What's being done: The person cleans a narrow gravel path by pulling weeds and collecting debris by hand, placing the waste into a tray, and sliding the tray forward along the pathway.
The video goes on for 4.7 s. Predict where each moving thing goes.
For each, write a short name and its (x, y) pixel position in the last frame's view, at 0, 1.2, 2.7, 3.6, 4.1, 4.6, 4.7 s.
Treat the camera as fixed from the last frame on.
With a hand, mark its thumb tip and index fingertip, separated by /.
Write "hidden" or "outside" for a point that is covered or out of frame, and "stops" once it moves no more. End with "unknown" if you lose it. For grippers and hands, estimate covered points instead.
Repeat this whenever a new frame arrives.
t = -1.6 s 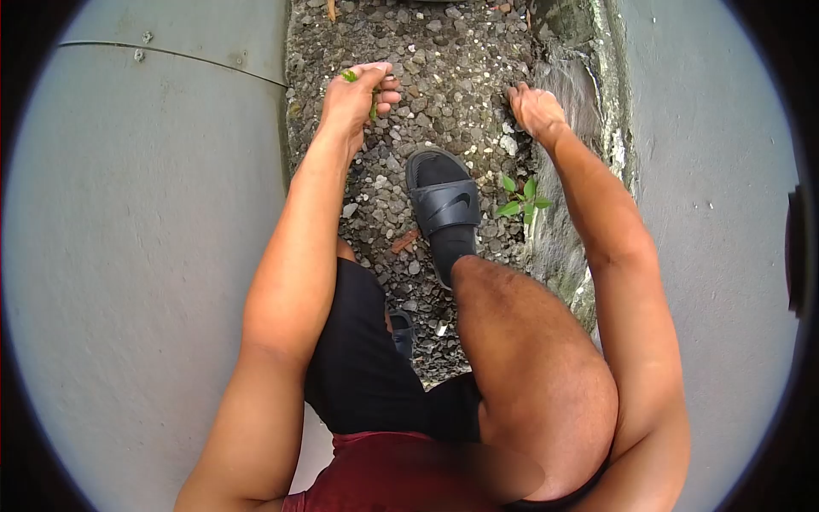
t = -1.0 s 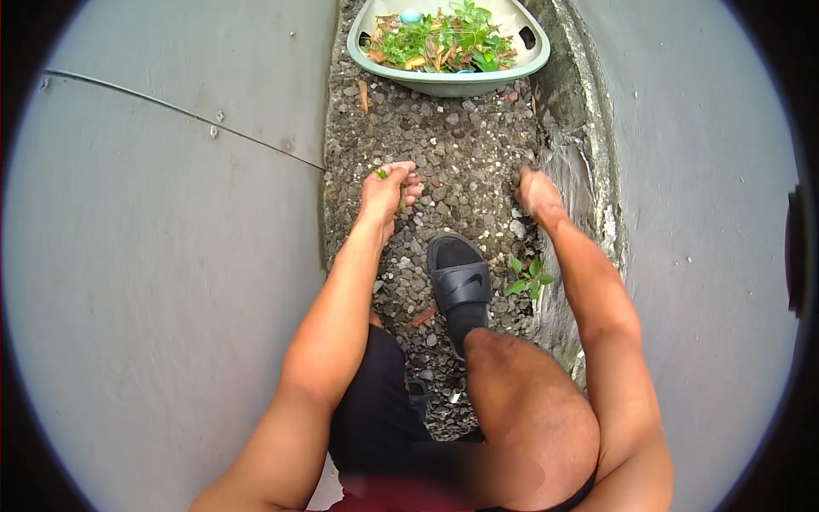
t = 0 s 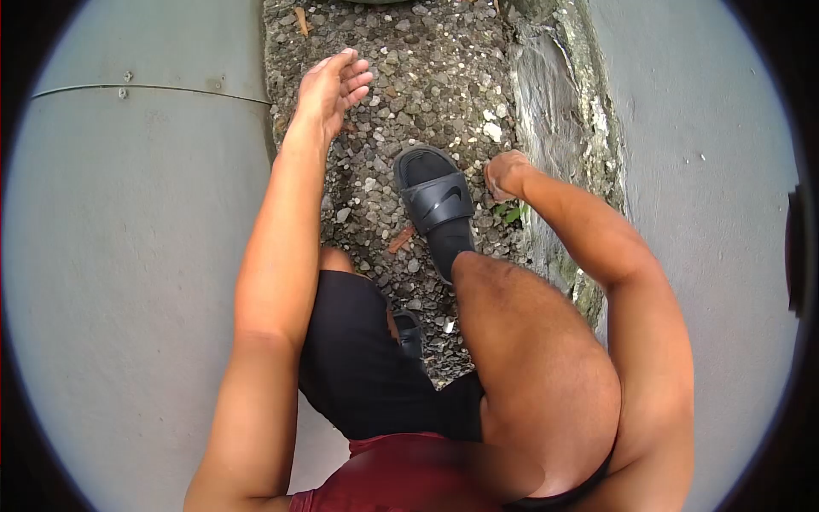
broad-leaved green weed: (512, 214) (513, 200) hidden (514, 191) hidden hidden hidden
left hand: (349, 53)/(355, 57) (395, 253)/(375, 244) (377, 245)/(361, 240) (329, 61)/(338, 69) (339, 109)/(312, 103) (345, 199)/(312, 131) (346, 200)/(313, 131)
right hand: (500, 196)/(504, 184) (511, 162)/(512, 164) (519, 188)/(523, 201) (480, 155)/(495, 157) outside (500, 219)/(505, 206) (500, 221)/(507, 211)

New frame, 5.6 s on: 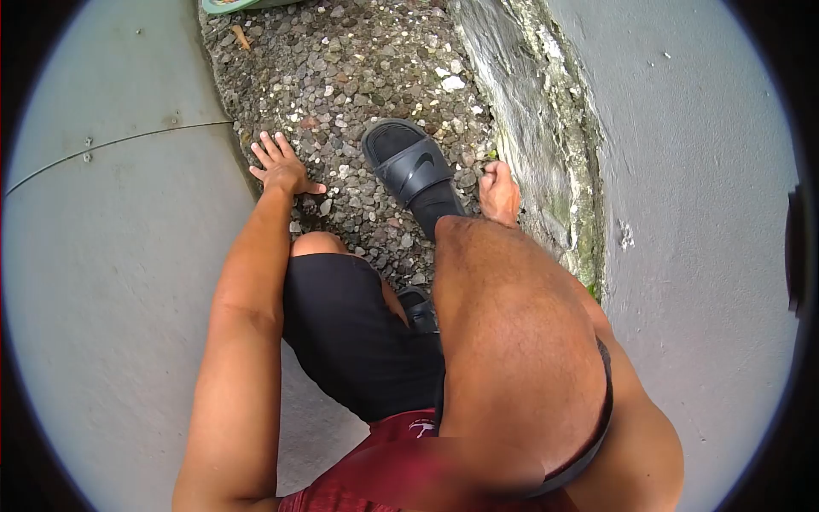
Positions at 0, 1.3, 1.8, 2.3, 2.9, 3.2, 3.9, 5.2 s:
right hand: (489, 177)/(495, 161) (487, 147)/(485, 147) outside/(405, 5) (447, 91)/(444, 100) (478, 117)/(484, 127) (487, 118)/(491, 125) (491, 63)/(493, 67) (482, 111)/(488, 112)

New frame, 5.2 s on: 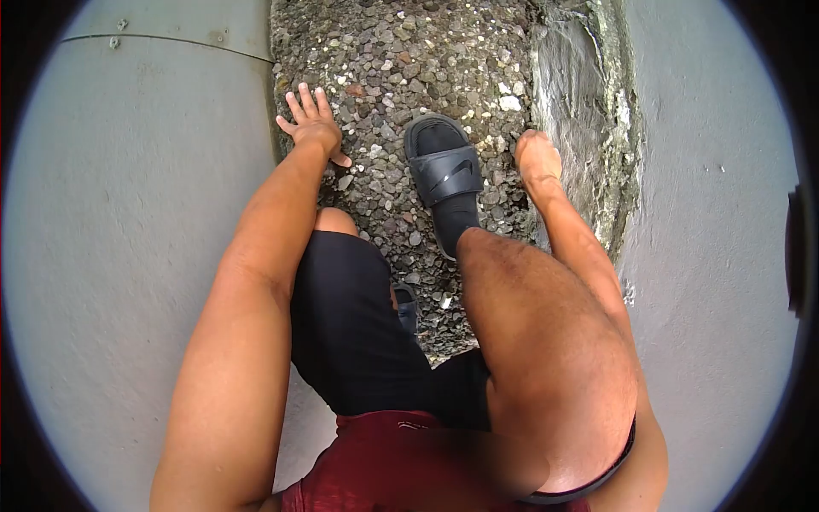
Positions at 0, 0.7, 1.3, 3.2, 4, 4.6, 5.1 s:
right hand: (529, 139)/(533, 142) (528, 149)/(526, 152) (506, 153)/(526, 147) (532, 158)/(527, 161) (532, 150)/(532, 154) (528, 145)/(526, 147) (532, 51)/(526, 62)

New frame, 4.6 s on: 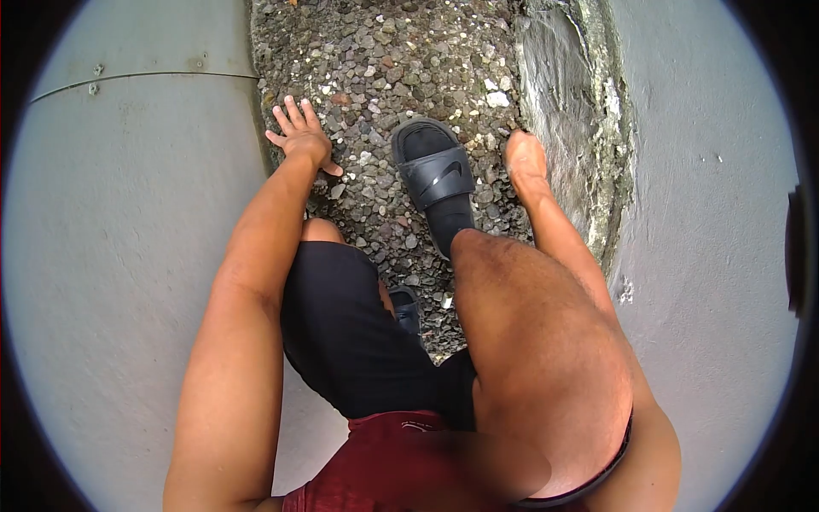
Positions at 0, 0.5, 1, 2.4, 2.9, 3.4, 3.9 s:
right hand: (518, 141)/(517, 142) (511, 46)/(506, 57) unknown

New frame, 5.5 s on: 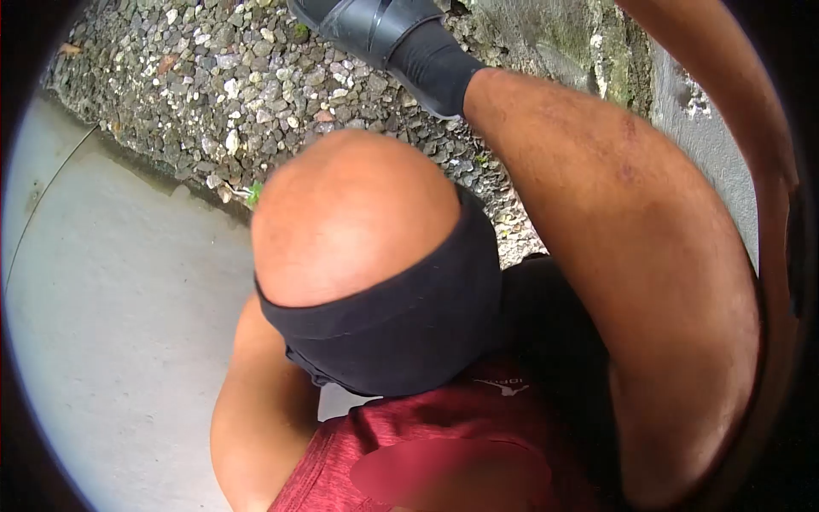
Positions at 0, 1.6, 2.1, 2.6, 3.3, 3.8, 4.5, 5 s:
small bright green weed: (255, 195) (255, 195) (255, 195) (255, 195) (120, 138) hidden hidden hidden

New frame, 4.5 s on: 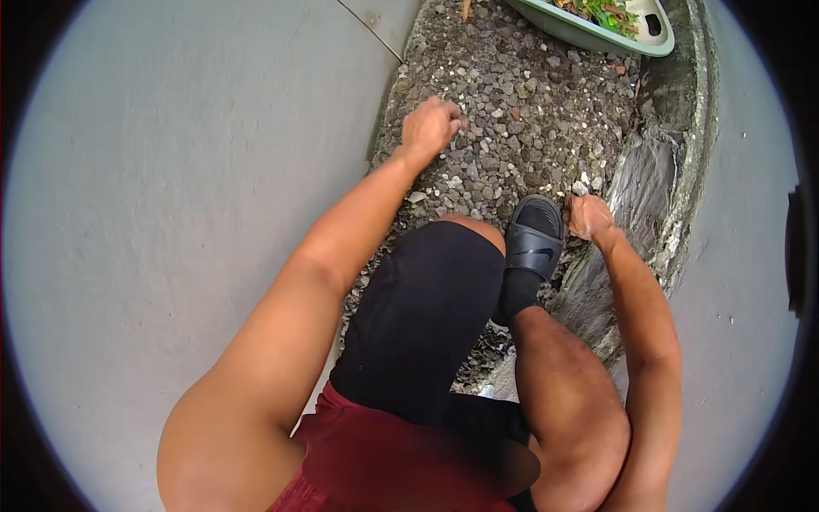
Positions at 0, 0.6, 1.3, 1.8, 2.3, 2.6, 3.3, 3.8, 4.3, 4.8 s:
narrow tan dry leaf: (466, 9) (466, 9) (466, 9) (466, 9) (466, 9) (466, 9) (466, 9) (466, 9) (466, 9) outside
pale dry leaf scrap: hidden hidden (352, 258) (393, 170) (346, 298) (344, 305) hidden hidden hidden hidden
left hand: (457, 121)/(455, 117) (418, 103)/(424, 103) (378, 220)/(371, 222) (383, 161)/(379, 170) (368, 263)/(367, 270) (369, 270)/(363, 271) (381, 258)/(376, 261) outside (471, 6)/(448, 7) outside

